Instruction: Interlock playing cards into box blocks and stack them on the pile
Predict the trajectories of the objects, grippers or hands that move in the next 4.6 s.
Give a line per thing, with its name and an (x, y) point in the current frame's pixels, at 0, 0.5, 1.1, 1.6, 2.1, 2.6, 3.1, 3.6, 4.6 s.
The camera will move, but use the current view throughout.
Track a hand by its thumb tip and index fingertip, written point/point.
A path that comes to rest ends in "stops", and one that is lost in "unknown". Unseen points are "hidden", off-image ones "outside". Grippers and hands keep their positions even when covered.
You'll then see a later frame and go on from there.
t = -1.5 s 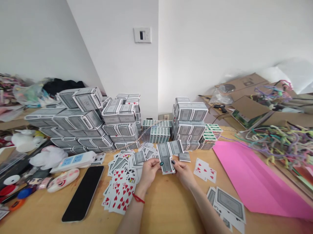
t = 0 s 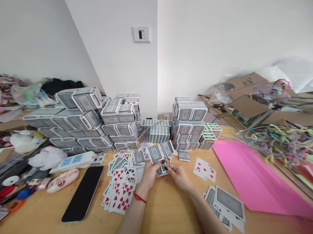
right hand: (166, 167)/(163, 173) (164, 169)/(167, 176) (163, 169)/(166, 177) (162, 171)/(163, 179) (164, 172)/(166, 180) (166, 171)/(168, 179) (166, 165)/(164, 166) (167, 164)/(163, 164) (170, 162)/(166, 158)

